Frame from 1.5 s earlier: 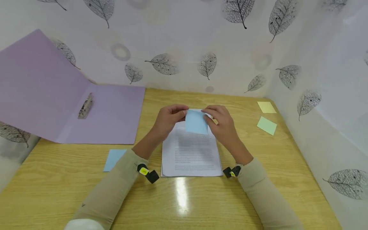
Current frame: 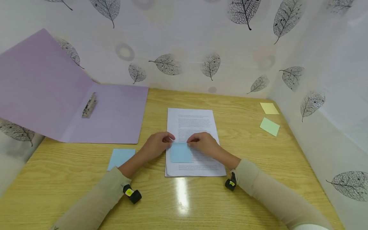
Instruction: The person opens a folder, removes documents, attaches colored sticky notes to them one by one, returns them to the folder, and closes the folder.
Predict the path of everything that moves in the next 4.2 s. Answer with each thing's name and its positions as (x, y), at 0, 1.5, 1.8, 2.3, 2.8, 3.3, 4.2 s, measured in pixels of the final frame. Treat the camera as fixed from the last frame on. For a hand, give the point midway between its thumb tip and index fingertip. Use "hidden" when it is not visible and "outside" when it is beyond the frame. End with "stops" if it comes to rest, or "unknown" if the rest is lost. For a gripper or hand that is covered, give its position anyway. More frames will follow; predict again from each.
green sticky note pad: (270, 127) (270, 127) (270, 127) (268, 123) (267, 124) (265, 133) (207, 112)
left hand: (173, 142) (171, 138) (171, 140) (171, 140) (171, 140) (171, 140) (196, 114)
right hand: (187, 145) (204, 143) (214, 140) (263, 119) (267, 123) (267, 124) (215, 113)

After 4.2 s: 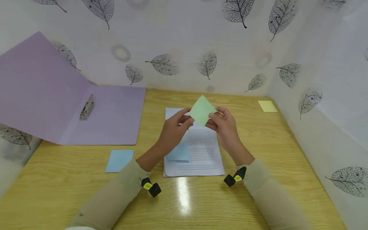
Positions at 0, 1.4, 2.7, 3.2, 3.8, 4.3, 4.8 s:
green sticky note pad: (202, 111) (193, 122) (197, 125) (198, 131) (194, 127) (180, 128) (124, 145)
green sticky note: hidden hidden (198, 124) (198, 129) (206, 119) (214, 112) (210, 114)
left hand: (193, 114) (187, 113) (191, 119) (193, 122) (188, 118) (172, 121) (115, 133)
right hand: (211, 112) (197, 121) (202, 118) (198, 126) (211, 115) (221, 109) (217, 111)

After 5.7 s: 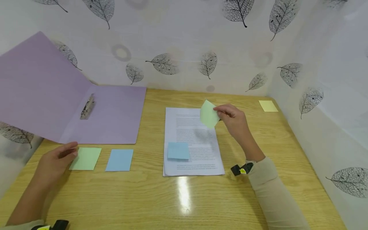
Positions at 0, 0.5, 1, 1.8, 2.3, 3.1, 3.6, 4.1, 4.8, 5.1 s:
green sticky note pad: (86, 158) (93, 156) stops
green sticky note: (209, 114) (208, 114) (206, 114) (201, 114) (200, 120) (203, 131) (201, 134) stops
left hand: (77, 147) (129, 127) (198, 112) (198, 109) (196, 108) (197, 122) (194, 126) (193, 127) (192, 125) (191, 130)
right hand: (216, 111) (214, 111) (213, 111) (199, 123) (207, 114) (209, 122) (207, 127) (205, 126) (209, 126) (209, 126)

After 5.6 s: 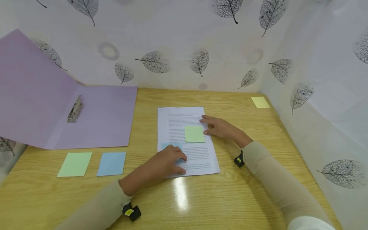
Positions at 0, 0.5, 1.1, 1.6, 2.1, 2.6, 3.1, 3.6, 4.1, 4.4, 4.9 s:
printed white paper sheet: (186, 141) (186, 140) (183, 133) (177, 124) (156, 114) (126, 105) (118, 112) stops
left hand: (186, 168) (186, 166) (176, 141) (163, 127) (133, 118) (92, 112) (83, 115) (99, 117) (161, 142) (162, 147) (162, 147)
right hand: (202, 126) (202, 126) (211, 119) (206, 133) (204, 136) unknown

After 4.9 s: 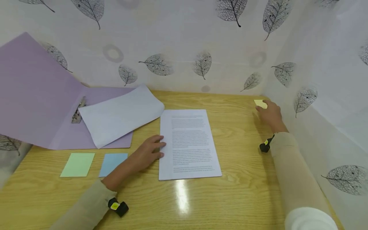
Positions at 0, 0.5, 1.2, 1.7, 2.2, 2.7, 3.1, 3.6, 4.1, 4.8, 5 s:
yellow sticky note pad: (261, 104) (261, 104) (260, 106) (258, 107) (224, 97) (195, 103) (194, 109) stops
left hand: (164, 149) (164, 149) (164, 149) (164, 149) (178, 124) (187, 103) (186, 104) (188, 105) (190, 108) stops
right hand: (259, 102) (264, 105) (265, 106) (264, 106) (231, 98) (200, 109) (202, 110) (200, 115) (201, 114) (198, 115) (197, 115)

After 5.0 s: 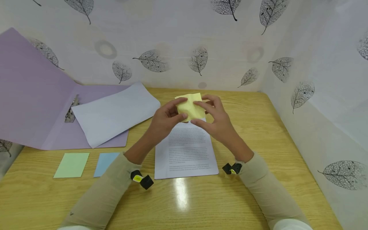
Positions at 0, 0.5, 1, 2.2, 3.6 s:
yellow sticky note pad: (190, 107) (188, 110) (188, 115) (189, 117) (185, 113)
yellow sticky note: hidden hidden hidden (192, 110) (208, 99)
left hand: (187, 107) (185, 103) (180, 100) (185, 106) (179, 103)
right hand: (193, 113) (191, 113) (192, 117) (190, 116) (216, 97)

